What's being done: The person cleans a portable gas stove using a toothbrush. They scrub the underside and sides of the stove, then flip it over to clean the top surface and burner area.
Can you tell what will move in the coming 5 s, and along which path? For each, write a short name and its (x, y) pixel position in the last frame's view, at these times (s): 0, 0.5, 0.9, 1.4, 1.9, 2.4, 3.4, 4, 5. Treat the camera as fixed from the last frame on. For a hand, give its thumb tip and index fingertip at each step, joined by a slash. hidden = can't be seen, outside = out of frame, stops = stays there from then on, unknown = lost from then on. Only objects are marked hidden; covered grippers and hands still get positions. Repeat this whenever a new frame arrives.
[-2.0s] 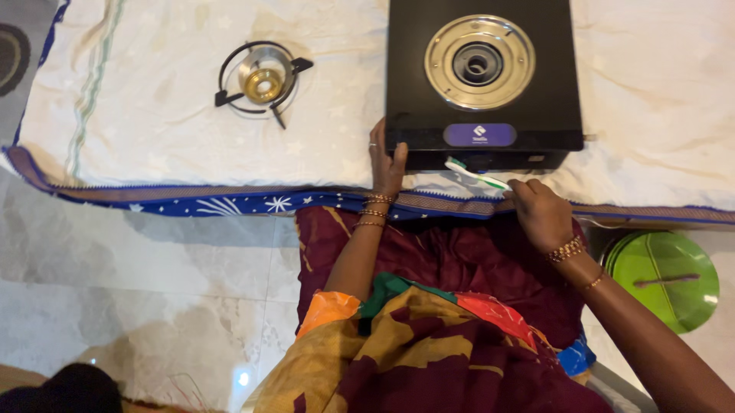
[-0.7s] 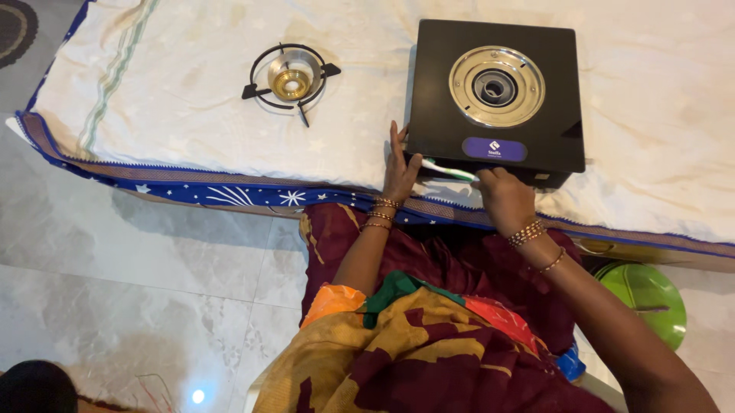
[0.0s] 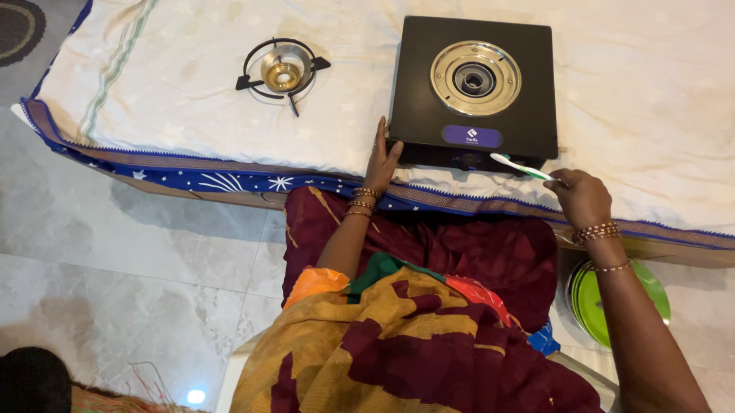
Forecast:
white and green toothbrush: (533, 172) (526, 175) (509, 182) (465, 177) (449, 165) (455, 186) (449, 173) (445, 182) (435, 172)
left hand: (401, 143)/(381, 116) (400, 185)/(380, 154) (392, 167)/(382, 146) (390, 160)/(388, 142) (394, 155)/(392, 139) (450, 167)/(447, 137) (404, 344)/(420, 343) (410, 352)/(420, 356) (445, 182)/(452, 183)
right hand: (547, 184)/(552, 180) (540, 186)/(546, 183) (523, 190)/(524, 181) (477, 187)/(479, 181) (459, 176)/(462, 171) (461, 199)/(460, 190) (465, 188)/(464, 181) (463, 198)/(464, 188) (448, 205)/(445, 190)

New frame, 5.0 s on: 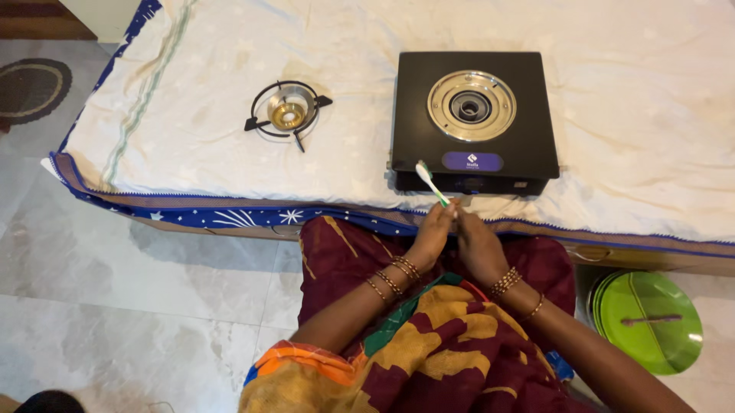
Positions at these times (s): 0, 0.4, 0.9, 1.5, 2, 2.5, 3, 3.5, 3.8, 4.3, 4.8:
white and green toothbrush: (442, 198) (395, 173) (414, 170) (391, 152) (418, 148) (404, 155) (455, 168) (528, 148) (524, 166) (532, 170) (520, 176)
left hand: (453, 207)/(461, 208) (396, 181)/(391, 169) (415, 180)/(418, 155) (387, 160)/(391, 139) (413, 158)/(421, 133) (396, 170)/(409, 143) (451, 178)/(455, 166) (541, 211)/(523, 180) (609, 380)/(637, 355) unknown
right hand: (458, 231)/(453, 216) (499, 145)/(503, 137) (500, 139)/(505, 125) (499, 143)/(504, 130) (504, 146)/(507, 131) (504, 146)/(508, 131) (499, 162)/(501, 146) (527, 179)/(527, 159) (526, 187)/(527, 162) (541, 188)/(536, 167) (533, 194)/(526, 174)

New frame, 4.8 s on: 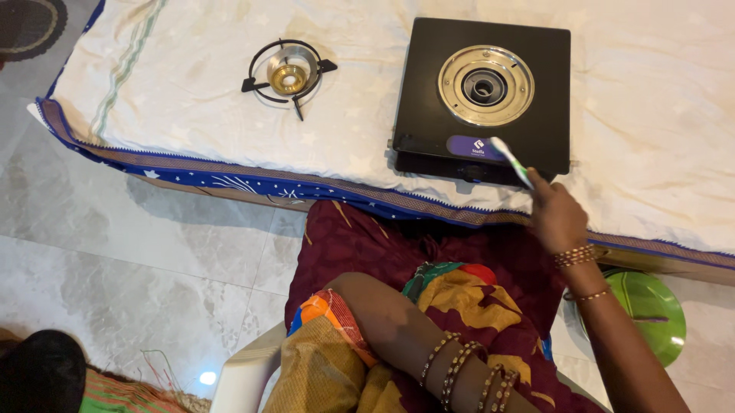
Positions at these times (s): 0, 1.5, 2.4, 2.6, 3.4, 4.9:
white and green toothbrush: (523, 173) (581, 132) (585, 82) (582, 106) (573, 174) (456, 51)
left hand: outside (481, 116)/(452, 81) (482, 116)/(453, 84) (483, 116)/(453, 85) (480, 114)/(452, 84) (484, 119)/(454, 87)
right hand: (534, 194)/(529, 172) (591, 155)/(591, 134) (586, 100)/(589, 82) (587, 126)/(588, 106) (587, 193)/(582, 174) (464, 58)/(459, 47)

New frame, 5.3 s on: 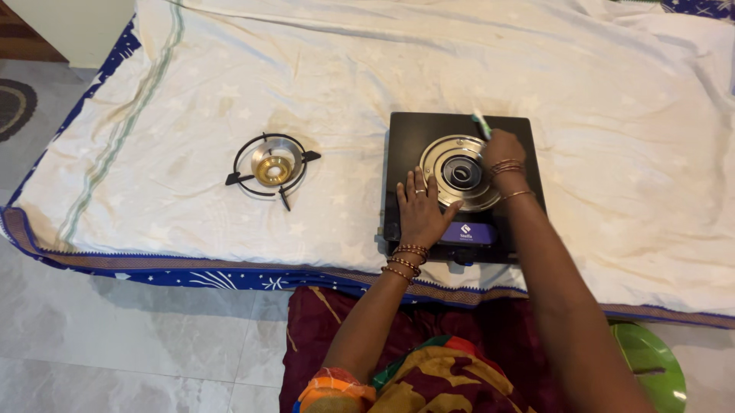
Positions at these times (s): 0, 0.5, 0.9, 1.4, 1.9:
white and green toothbrush: (487, 134) (503, 131) (431, 128) (420, 159) (421, 215)
left hand: (460, 202)/(429, 173) (461, 200)/(430, 171) (459, 199)/(429, 172) (456, 202)/(432, 174) (428, 230)/(427, 218)
right hand: (489, 143)/(490, 143) (505, 142)/(504, 139) (438, 133)/(432, 121) (435, 169)/(422, 153) (442, 224)/(423, 207)

